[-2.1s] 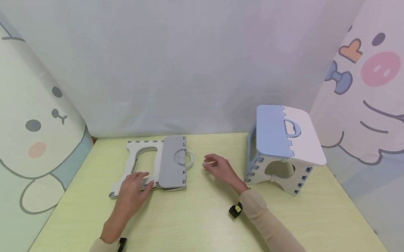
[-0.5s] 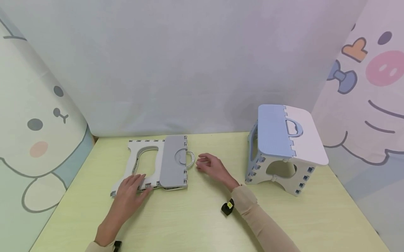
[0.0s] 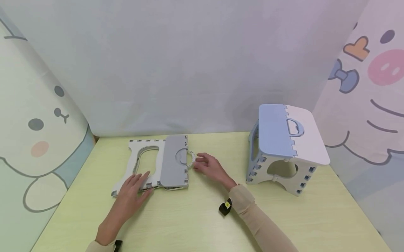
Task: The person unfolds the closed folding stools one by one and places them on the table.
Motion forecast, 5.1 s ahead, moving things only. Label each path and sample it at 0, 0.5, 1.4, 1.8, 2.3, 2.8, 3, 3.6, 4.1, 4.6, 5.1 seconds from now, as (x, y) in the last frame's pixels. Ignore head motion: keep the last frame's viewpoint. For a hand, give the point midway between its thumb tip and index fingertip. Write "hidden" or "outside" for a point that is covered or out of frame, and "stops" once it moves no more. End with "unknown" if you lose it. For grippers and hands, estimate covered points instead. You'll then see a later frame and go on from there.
left hand: (148, 185) (150, 185) (151, 184) (151, 184) (150, 185) (150, 185) (151, 185) (154, 185) (156, 185) (158, 184) (159, 184)
right hand: (194, 161) (192, 160) (190, 160) (191, 160) (191, 159) (192, 159) (192, 159) (194, 156) (196, 155) (197, 152) (199, 150)

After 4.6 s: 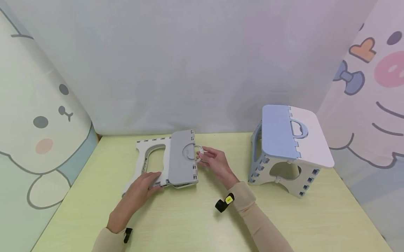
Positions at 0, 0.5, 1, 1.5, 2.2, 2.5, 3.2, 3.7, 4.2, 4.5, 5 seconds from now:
gray and white folding stool: (168, 160) (169, 160) (170, 159) (170, 158) (172, 157) (173, 157) (173, 155) (175, 154) (175, 154) stops
left hand: (160, 184) (162, 183) (163, 183) (164, 182) (166, 183) (166, 183) (168, 181) (169, 181) (170, 181) stops
right hand: (200, 152) (201, 150) (202, 149) (203, 148) (204, 145) (205, 144) (205, 141) (205, 138) (207, 136) (207, 134) (208, 132)

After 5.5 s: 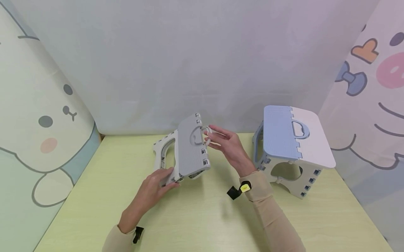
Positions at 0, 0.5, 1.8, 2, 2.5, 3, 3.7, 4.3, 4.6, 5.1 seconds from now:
gray and white folding stool: (180, 152) (181, 151) (184, 150) (185, 149) (186, 149) (186, 148) stops
left hand: (174, 179) (176, 179) (181, 178) (182, 178) (183, 177) (185, 178) (186, 178) (189, 178) stops
right hand: (209, 131) (209, 129) (209, 124) (210, 124) (209, 122) (208, 120) (207, 119) stops

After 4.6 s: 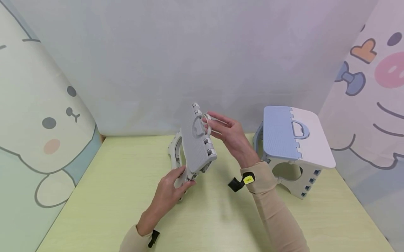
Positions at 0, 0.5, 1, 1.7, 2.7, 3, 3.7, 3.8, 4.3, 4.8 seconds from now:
left hand: (191, 177) (193, 177) (195, 177) (196, 176) (198, 176) (198, 176) (200, 175) stops
right hand: (208, 118) (208, 116) (207, 116) (205, 114) (203, 114) (202, 114) (199, 113) (198, 113) (196, 113) (194, 113)

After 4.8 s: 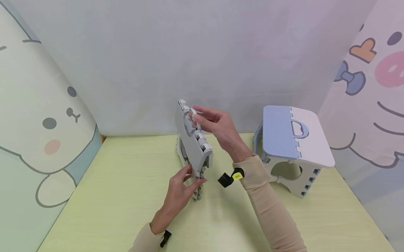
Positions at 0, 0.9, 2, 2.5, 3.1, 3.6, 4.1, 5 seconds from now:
right hand: (194, 113) (188, 114) (187, 120) (191, 125) (195, 131) (197, 135) (199, 138) (204, 147)

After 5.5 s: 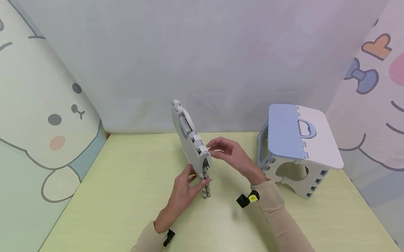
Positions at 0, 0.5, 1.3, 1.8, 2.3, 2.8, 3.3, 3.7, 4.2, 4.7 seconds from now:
right hand: (209, 151) (210, 156) (209, 164) (207, 168) (206, 171) (206, 174) (206, 176) (205, 175) stops

